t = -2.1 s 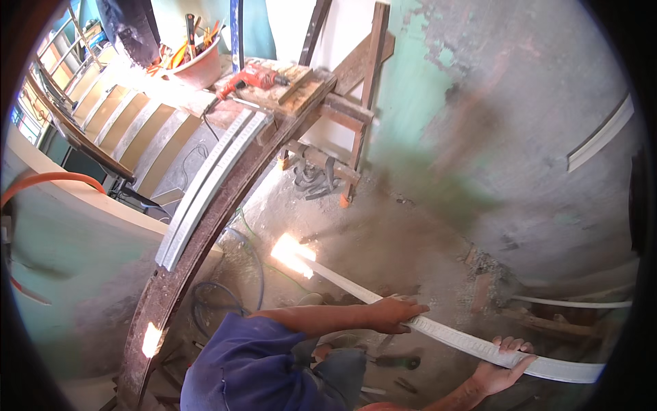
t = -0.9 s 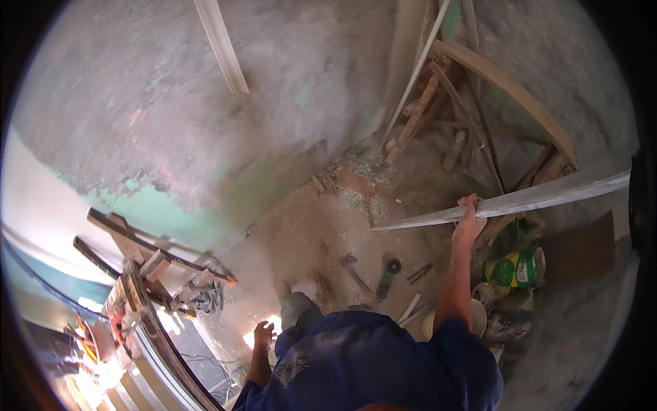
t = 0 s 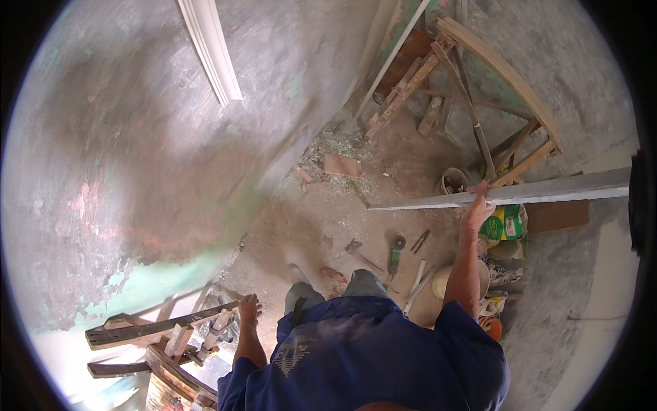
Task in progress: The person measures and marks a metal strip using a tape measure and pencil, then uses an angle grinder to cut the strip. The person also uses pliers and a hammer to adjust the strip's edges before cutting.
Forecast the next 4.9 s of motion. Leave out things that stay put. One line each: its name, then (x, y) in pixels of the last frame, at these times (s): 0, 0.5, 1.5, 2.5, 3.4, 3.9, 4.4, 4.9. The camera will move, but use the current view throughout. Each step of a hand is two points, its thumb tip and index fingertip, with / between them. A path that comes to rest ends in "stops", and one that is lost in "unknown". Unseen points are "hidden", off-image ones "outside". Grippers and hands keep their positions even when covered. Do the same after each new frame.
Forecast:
long silver metal strip: (493, 196) (476, 167) (354, 157) (311, 179) (312, 193) (313, 204) (312, 208) (319, 206)
left hand: (255, 294)/(255, 295) (264, 293)/(261, 293) (313, 351)/(310, 351) (332, 357)/(332, 355) (335, 359)/(336, 357) (333, 365)/(333, 363) (330, 367)/(330, 366) (336, 366)/(335, 365)
right hand: (481, 184)/(475, 190) (484, 150)/(477, 154) (328, 162)/(333, 167) (286, 187)/(298, 191) (288, 203)/(302, 207) (289, 210)/(303, 214) (288, 216)/(301, 221) (296, 209)/(306, 212)

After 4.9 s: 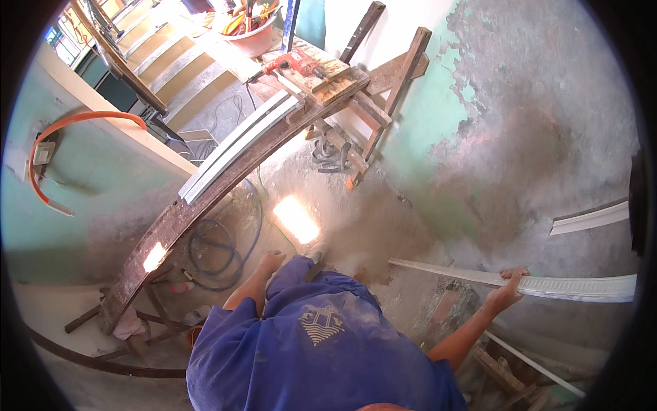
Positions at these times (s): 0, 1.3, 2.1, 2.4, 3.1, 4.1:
long silver metal strip: (516, 284) (509, 292) (491, 315) (471, 348) (410, 400) (366, 261)
left hand: (285, 256)/(281, 254) (234, 172)/(222, 145) (274, 221)/(278, 202) (268, 245)/(271, 233) (260, 293)/(265, 296) (356, 260)/(368, 255)
right hand: (519, 268)/(513, 275) (512, 276)/(511, 279) (500, 302)/(498, 302) (480, 335)/(479, 336) outside (407, 298)/(404, 292)

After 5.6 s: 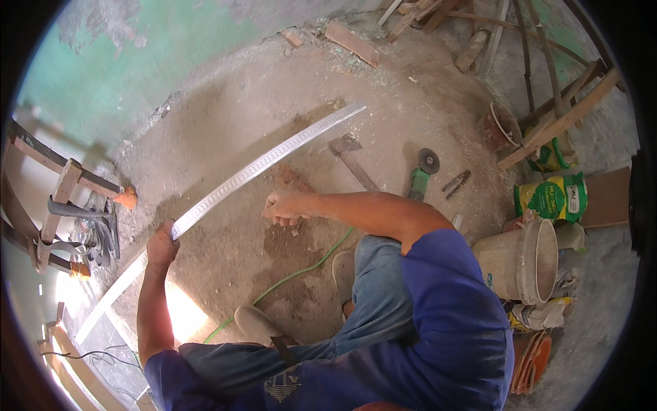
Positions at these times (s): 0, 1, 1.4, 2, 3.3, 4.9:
long silver metal strip: (200, 210) (190, 217) (179, 202) (178, 154) (522, 5) (206, 212)
left hand: (173, 239)/(172, 225) (174, 240)/(174, 223) (216, 184)/(222, 155) (176, 184)/(159, 147) (204, 139)/(179, 105) (229, 210)/(235, 190)
right hand: (263, 215)/(271, 215) (261, 216)/(269, 218) (270, 145)/(259, 159) (396, 24)/(375, 26) unknown

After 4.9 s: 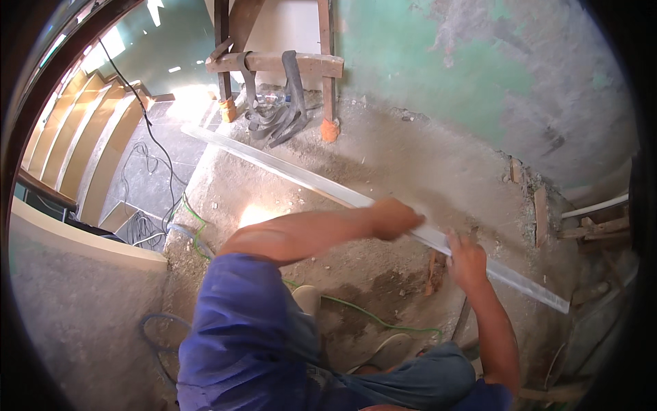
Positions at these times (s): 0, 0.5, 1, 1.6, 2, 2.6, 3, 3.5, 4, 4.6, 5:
long silver metal strip: (385, 213) (386, 223) (339, 189) (390, 205) (389, 216) (402, 222) (421, 231) (387, 225) (366, 226) (373, 225) (374, 222)
pliers with gray and orange handles: (496, 367) (496, 367) (496, 367) (496, 367) (496, 367) (496, 367) (495, 371) (520, 334) (490, 296) (486, 303) (497, 304)
left hand: (405, 232)/(420, 226) (366, 224)/(378, 214) (313, 191)/(316, 176) (411, 227)/(422, 206) (418, 234)/(431, 219) (411, 244)/(418, 227) (437, 264)/(444, 247) (419, 265)/(428, 253) (410, 277)/(419, 261) (425, 285)/(435, 262) (433, 283)/(433, 265)
right hand: (452, 259)/(452, 234) (382, 232)/(388, 223) (376, 280)/(380, 274) (457, 230)/(435, 225) (464, 298)/(457, 287) (490, 359)/(484, 375) (485, 373)/(483, 371) (489, 352)/(495, 336) (462, 333)/(458, 311) (458, 335)/(455, 314) (463, 335)/(466, 315)

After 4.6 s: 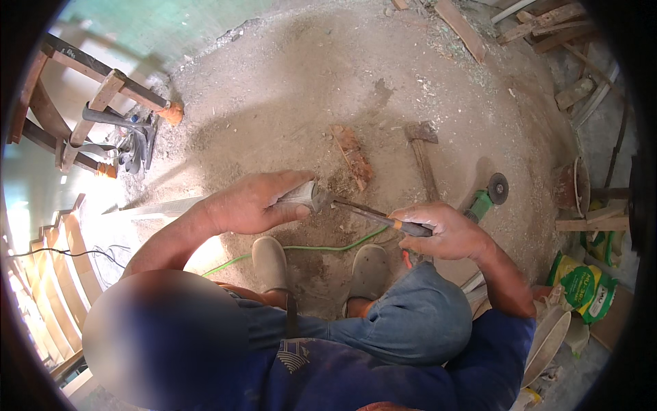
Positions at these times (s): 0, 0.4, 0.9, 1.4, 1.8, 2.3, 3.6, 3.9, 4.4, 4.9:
long silver metal strip: (190, 208) (186, 206) (191, 213) (197, 221) (208, 218) (212, 216) (216, 192) (238, 182) (252, 182) (254, 182)
pliers with gray and orange handles: (383, 218) (389, 232) (413, 235) (387, 246) (378, 249) (359, 246) (382, 208) (389, 183) (376, 156) (374, 157)
left hand: (305, 218)/(311, 177) (310, 211)/(310, 182) (307, 222)/(300, 186) (312, 235)/(308, 194) (317, 228)/(313, 192) (318, 227)/(315, 190) (324, 188)/(316, 161) (350, 179)/(341, 159) (347, 182)/(337, 168) (348, 183)/(339, 167)
right hand: (407, 244)/(389, 218) (411, 246)/(396, 220) (415, 254)/(402, 223) (410, 259)/(390, 224) (418, 271)/(399, 229) (417, 272)/(398, 228) (400, 222)/(396, 202) (407, 209)/(406, 188) (400, 195)/(387, 174) (406, 194)/(385, 171)

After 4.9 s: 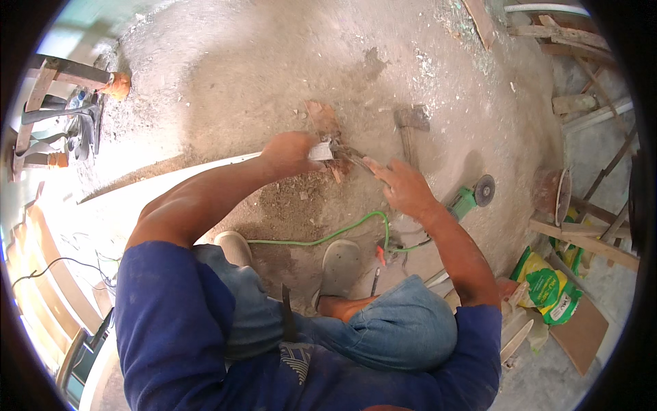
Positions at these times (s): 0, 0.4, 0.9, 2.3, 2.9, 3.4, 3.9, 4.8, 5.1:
long silver metal strip: (210, 167) (206, 168) (214, 164) (214, 163) (202, 162) (200, 178) (169, 220) (239, 184) (237, 187)
pliers with gray and orange handles: (365, 166) (371, 165) (371, 161) (380, 157) (374, 162) (362, 198) (314, 230) (319, 245) (319, 245)
left hand: (321, 170)/(312, 148) (318, 168)/(310, 148) (319, 165)/(310, 148) (318, 166)/(309, 147) (313, 166)/(310, 147) (268, 203)/(262, 173) (244, 216)/(261, 180) (250, 196)/(254, 179) (254, 198)/(254, 178)
right hand: (388, 187)/(367, 160) (389, 182)/(370, 156) (389, 187)/(371, 162) (383, 188)/(376, 158) (381, 188)/(378, 156) (357, 219)/(357, 188) (318, 245)/(315, 224) (364, 274)/(385, 264) (372, 271)/(384, 262)

